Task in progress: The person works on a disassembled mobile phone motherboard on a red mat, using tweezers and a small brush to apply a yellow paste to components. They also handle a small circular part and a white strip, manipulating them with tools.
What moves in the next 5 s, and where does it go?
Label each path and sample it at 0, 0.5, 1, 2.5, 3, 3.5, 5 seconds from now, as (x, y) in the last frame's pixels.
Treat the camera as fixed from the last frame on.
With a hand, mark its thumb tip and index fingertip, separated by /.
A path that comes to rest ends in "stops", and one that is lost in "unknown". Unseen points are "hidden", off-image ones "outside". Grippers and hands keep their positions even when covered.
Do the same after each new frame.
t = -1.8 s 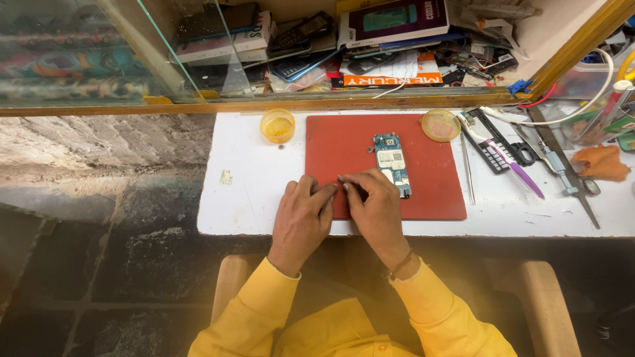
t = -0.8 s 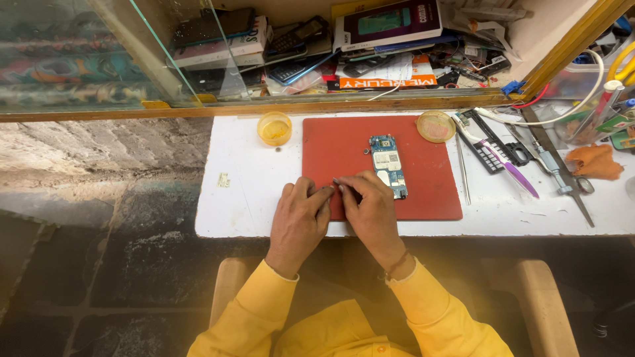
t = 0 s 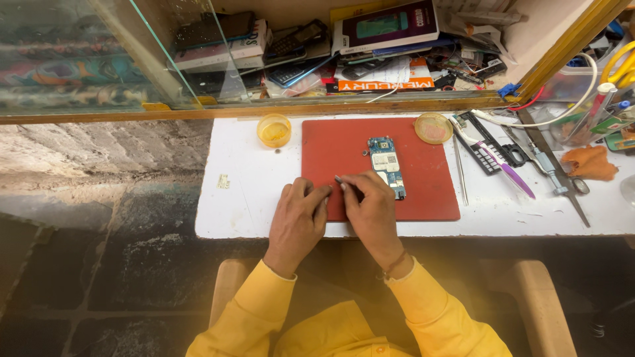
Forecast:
small white blade strip: (340, 180) (342, 180) (369, 183) (336, 186) stops
right hand: (345, 185)/(343, 177) (348, 184)/(346, 178) (369, 189)/(360, 174) (340, 187)/(339, 180) stops

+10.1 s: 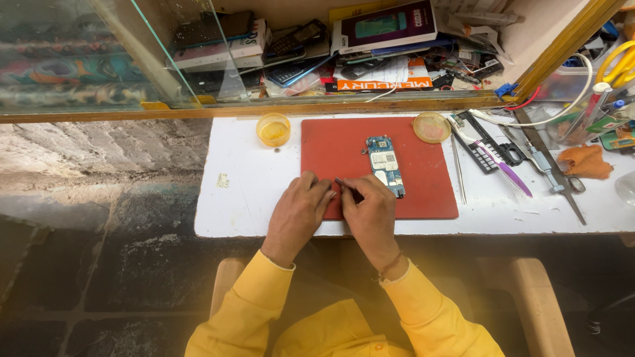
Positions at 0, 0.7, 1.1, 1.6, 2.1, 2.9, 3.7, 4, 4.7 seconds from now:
small round black phone speaker: hidden (325, 191) (324, 190) (323, 191) (323, 190) (339, 195) (338, 198) (336, 197) (328, 188)
small white blade strip: (339, 182) (341, 180) (340, 179) (358, 175) (421, 170) stops
left hand: (332, 194)/(328, 188) (330, 197)/(326, 185) (330, 196)/(325, 184) (330, 196)/(321, 184) (327, 195)/(321, 186) (334, 197)/(338, 188) (335, 198)/(340, 191) (333, 198)/(340, 189) (325, 189)/(327, 185)
right hand: (344, 186)/(345, 181) (345, 184)/(346, 177) (343, 183)/(344, 178) (362, 179)/(362, 172) (408, 169)/(413, 163) (344, 197)/(346, 195) (348, 197)/(351, 199) (350, 197)/(353, 199) (458, 177)/(467, 179)

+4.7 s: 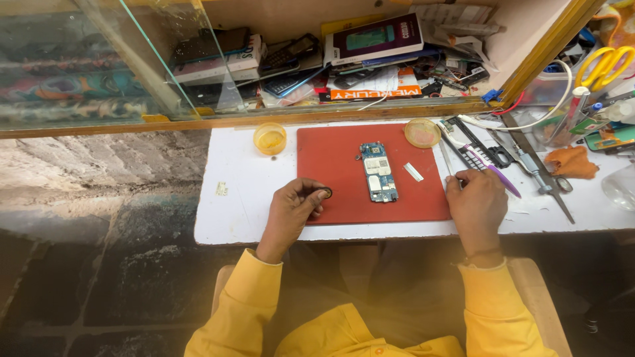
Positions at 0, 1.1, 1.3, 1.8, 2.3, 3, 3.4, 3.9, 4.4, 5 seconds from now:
small round black phone speaker: (325, 192) (328, 193) (328, 192) (324, 191) (260, 160) (287, 174) (329, 184) (343, 195) (343, 193) (337, 191)
metal tweezers: (449, 169) (326, 120) (279, 120) (273, 127) (273, 128) (369, 153) (399, 209) (380, 187) (367, 194) (405, 208)
left hand: (323, 193)/(325, 190) (325, 193)/(326, 191) (325, 192)/(325, 192) (317, 189)/(318, 188) (255, 161)/(256, 159) (285, 172)/(287, 175) (325, 183)/(326, 181) (337, 194)/(340, 189) (340, 195)/(342, 191) (335, 190)/(335, 186)
right hand: (451, 178)/(459, 180) (320, 132)/(321, 124) (276, 128)/(277, 123) (271, 134)/(270, 128) (273, 136)/(271, 131) (375, 155)/(372, 151) (391, 210)/(396, 201) (369, 186)/(364, 176) (351, 192)/(354, 184) (399, 207)/(398, 194)

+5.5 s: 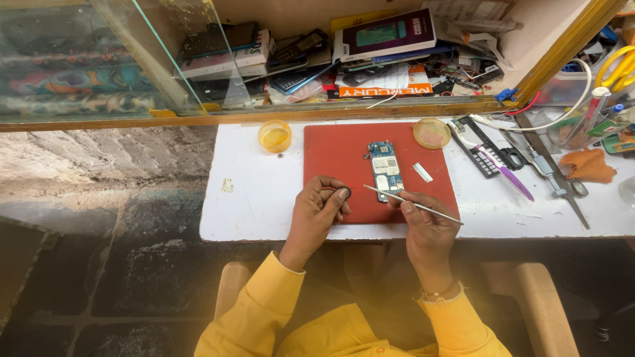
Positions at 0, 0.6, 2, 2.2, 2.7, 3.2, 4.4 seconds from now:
metal tweezers: (413, 203) (405, 213) (408, 209) (410, 209) (402, 214) (400, 213) (405, 212)
right hand: (405, 206)/(405, 194) (394, 213)/(393, 203) (397, 209)/(398, 198) (399, 209)/(400, 197) (392, 214)/(390, 204) (390, 213)/(388, 205) (394, 211)/(392, 202)

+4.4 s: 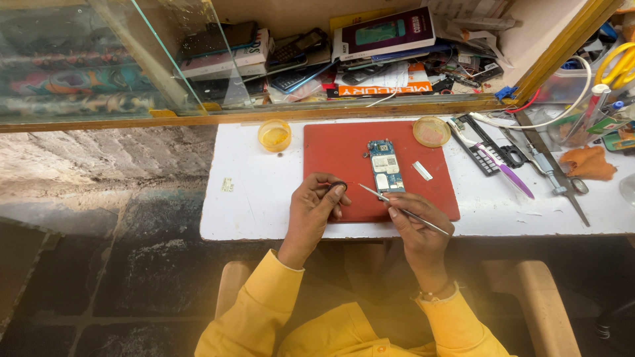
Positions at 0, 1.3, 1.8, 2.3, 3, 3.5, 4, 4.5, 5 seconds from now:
metal tweezers: (405, 210) (398, 216) (398, 217) (402, 212) (402, 211) (405, 209) (401, 210) (402, 210) (515, 154)
right hand: (394, 209)/(392, 200) (387, 212)/(382, 207) (387, 213)/(383, 208) (392, 211)/(390, 202) (391, 210)/(389, 201) (395, 208)/(393, 199) (391, 209)/(389, 200) (392, 208)/(390, 199) (498, 150)/(487, 154)

